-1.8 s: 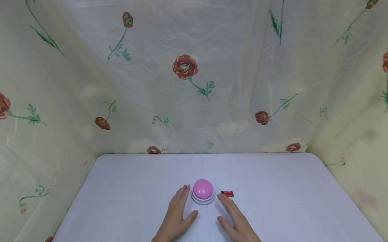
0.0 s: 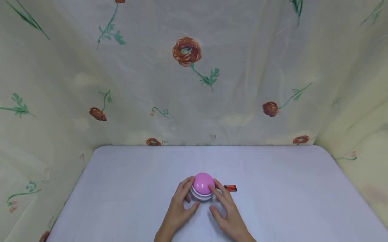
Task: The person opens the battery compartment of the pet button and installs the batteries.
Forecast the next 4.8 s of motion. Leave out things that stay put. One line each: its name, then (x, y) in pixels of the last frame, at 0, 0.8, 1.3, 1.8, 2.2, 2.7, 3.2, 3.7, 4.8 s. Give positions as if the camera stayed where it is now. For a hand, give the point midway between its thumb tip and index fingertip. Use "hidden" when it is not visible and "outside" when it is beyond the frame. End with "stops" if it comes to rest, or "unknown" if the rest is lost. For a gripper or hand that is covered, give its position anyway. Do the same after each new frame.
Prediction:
pink and white round pet button: (203, 186) (200, 191) (199, 193) (199, 195) (199, 193) (200, 200) stops
left hand: (203, 186) (201, 188) (201, 189) (202, 189) (201, 188) (202, 191) (202, 191) (205, 192) (209, 195)

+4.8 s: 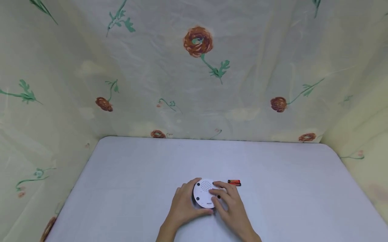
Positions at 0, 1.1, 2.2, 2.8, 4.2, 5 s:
white battery cover: (207, 198) (208, 199) (207, 199) (207, 198) (208, 199) (216, 204)
right hand: (218, 190) (218, 194) (216, 193) (217, 195) (220, 199) (226, 204)

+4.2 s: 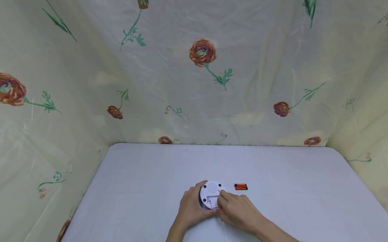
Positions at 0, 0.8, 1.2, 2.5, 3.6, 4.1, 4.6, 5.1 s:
white battery cover: (215, 202) (222, 206) (225, 209) (228, 219) stops
right hand: (226, 202) (233, 207) (236, 209) (238, 216) (246, 184) (247, 184) (248, 184) (244, 186)

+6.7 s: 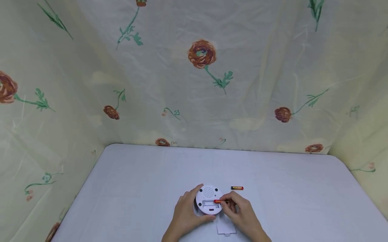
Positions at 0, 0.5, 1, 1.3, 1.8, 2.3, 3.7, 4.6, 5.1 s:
red and black battery: (220, 202) (220, 202) (217, 203) (217, 203) (212, 203) stops
right hand: (226, 196) (225, 197) (222, 197) (221, 198) (218, 198) (218, 199) (223, 189) stops

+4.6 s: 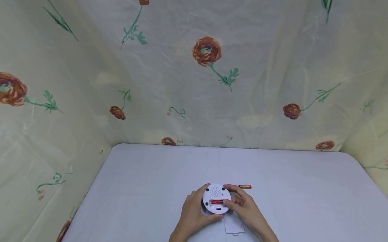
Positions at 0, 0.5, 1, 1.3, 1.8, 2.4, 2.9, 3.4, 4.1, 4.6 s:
pink and white round pet button: (216, 199) (217, 199) (216, 199) (216, 199) (216, 198) (220, 186) stops
red and black battery: (218, 202) (217, 202) (217, 201) (216, 201) (217, 200) (220, 188) stops
red and black battery: (245, 187) (245, 187) (245, 187) (245, 187) (245, 187) (244, 184) (242, 180) (226, 189) (222, 190) (222, 191)
right hand: (229, 188) (228, 188) (228, 188) (228, 188) (246, 180) (245, 179) (243, 178) (230, 184) (225, 185) (226, 183)

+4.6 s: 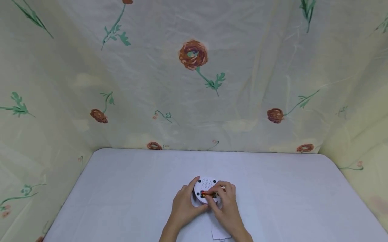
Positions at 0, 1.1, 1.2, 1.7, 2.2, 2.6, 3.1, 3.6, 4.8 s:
right hand: (213, 187) (214, 181) (214, 181) (214, 181) (215, 181) (214, 181) (216, 180) (232, 178) (223, 227)

